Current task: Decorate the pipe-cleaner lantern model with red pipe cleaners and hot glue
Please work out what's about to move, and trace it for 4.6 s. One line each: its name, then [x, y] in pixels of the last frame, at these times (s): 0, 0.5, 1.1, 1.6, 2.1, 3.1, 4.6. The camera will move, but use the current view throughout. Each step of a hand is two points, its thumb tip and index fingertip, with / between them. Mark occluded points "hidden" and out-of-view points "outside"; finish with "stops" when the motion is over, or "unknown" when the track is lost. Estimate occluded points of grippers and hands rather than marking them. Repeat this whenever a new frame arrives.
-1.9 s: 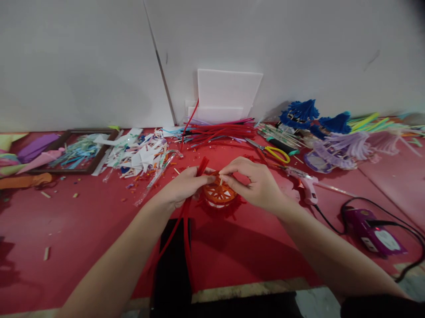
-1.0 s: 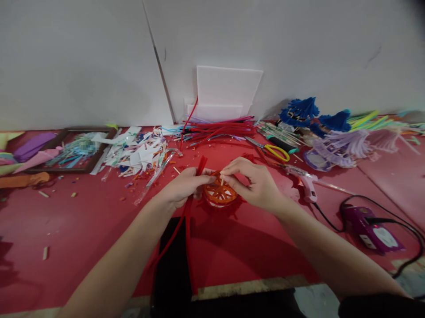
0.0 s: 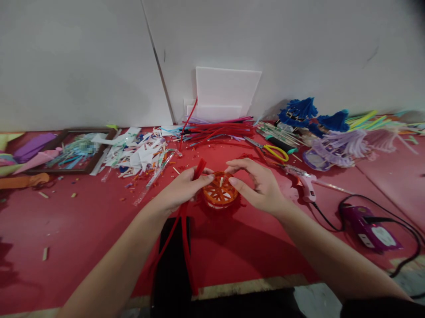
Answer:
orange and red pipe-cleaner lantern model: [220, 192] [220, 192] [220, 192] [223, 196] [225, 202] [235, 232] [222, 203]
small bunch of red pipe cleaners: [183, 215] [185, 216] [185, 217] [187, 222] [186, 228] [195, 293] [188, 233]
left hand: [216, 175]/[215, 177] [218, 182]/[218, 177] [215, 189]/[217, 178] [220, 193]/[219, 181] [220, 199]/[216, 185] [236, 245]/[246, 232] [220, 199]/[219, 193]
right hand: [232, 181]/[227, 166] [230, 184]/[223, 181] [245, 177]/[242, 181] [248, 214]/[238, 216] [240, 209]/[255, 230] [239, 243]/[239, 249] [239, 210]/[242, 231]

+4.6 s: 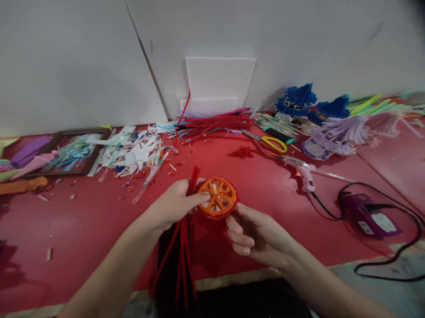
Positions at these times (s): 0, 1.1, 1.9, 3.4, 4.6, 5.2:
orange and red pipe-cleaner lantern model: [217, 198] [238, 192] [227, 177] [240, 197] [208, 179] [208, 181]
small bunch of red pipe cleaners: [183, 230] [191, 243] [204, 229] [208, 249] [170, 217] [175, 235]
left hand: [214, 194]/[214, 188] [194, 178]/[195, 176] [215, 189]/[206, 171] [239, 211]/[227, 191] [208, 181]/[201, 180] [200, 181]/[194, 178]
right hand: [234, 204]/[237, 225] [257, 143]/[248, 149] [241, 188]/[236, 198] [240, 204]/[259, 210] [222, 124]/[226, 141] [226, 175]/[224, 174]

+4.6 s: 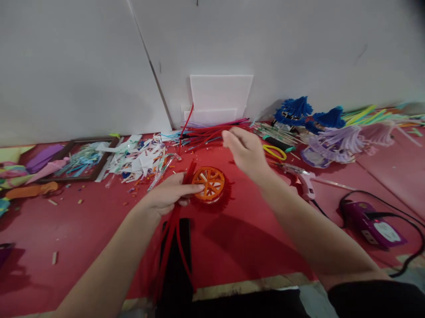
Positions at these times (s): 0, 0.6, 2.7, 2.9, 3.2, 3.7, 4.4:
orange and red pipe-cleaner lantern model: [210, 185] [210, 187] [219, 198] [220, 203] [231, 222] [233, 227] [233, 229]
small bunch of red pipe cleaners: [174, 221] [178, 239] [182, 214] [183, 216] [204, 184] [209, 190] [211, 193]
pink hot glue gun: [302, 176] [302, 176] [288, 167] [288, 178] [289, 194] [291, 198] [293, 204]
left hand: [210, 187]/[204, 186] [202, 187]/[197, 184] [205, 173]/[206, 173] [211, 179]/[212, 178] [222, 188]/[222, 190] [224, 193]/[225, 195] [225, 195]/[227, 198]
right hand: [223, 135]/[226, 150] [228, 182]/[226, 181] [268, 184]/[273, 182] unknown

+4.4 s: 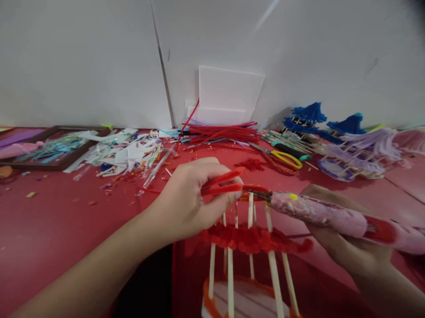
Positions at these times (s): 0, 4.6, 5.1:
orange and red pipe-cleaner lantern model: [247, 249] [254, 251] [240, 236]
pink hot glue gun: [335, 218] [342, 205] [337, 219]
right hand: [306, 218]/[301, 218] [304, 214]/[313, 222] unknown

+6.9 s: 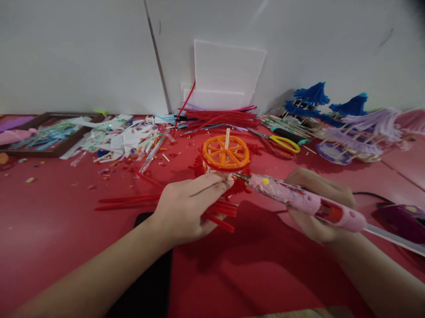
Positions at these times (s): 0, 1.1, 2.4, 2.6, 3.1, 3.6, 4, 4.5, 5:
orange and red pipe-cleaner lantern model: [226, 166] [226, 167] [223, 165] [223, 165] [213, 164] [216, 168] stops
small bunch of red pipe cleaners: [157, 202] [156, 203] [154, 203] [155, 204] [148, 202] stops
pink hot glue gun: [302, 200] [305, 194] [318, 191] [321, 192] stops
left hand: [219, 208]/[230, 185] [220, 209]/[230, 185] [224, 205]/[229, 180] [221, 205]/[227, 180] [207, 203]/[217, 179] [211, 181]/[205, 178] [210, 179]/[208, 182] stops
right hand: [287, 200]/[285, 197] [288, 199]/[288, 198] [334, 189]/[315, 181] [321, 174]/[307, 169] [232, 169]/[221, 163] [227, 172]/[218, 170] [226, 174]/[216, 169] stops

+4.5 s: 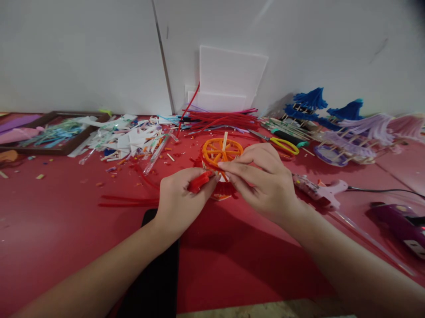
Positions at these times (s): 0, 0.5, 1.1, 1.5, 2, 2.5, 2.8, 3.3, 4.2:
small bunch of red pipe cleaners: [156, 200] [156, 200] [156, 200] [155, 201] [156, 201] [151, 200] [147, 193] [154, 195] [153, 196]
left hand: [215, 177]/[214, 180] [215, 178]/[213, 179] [214, 179]/[214, 177] [213, 179]/[214, 178] [213, 178]/[213, 177] [215, 177]/[204, 168] [211, 174]/[208, 157] [214, 176]/[214, 177] [214, 177]/[214, 179]

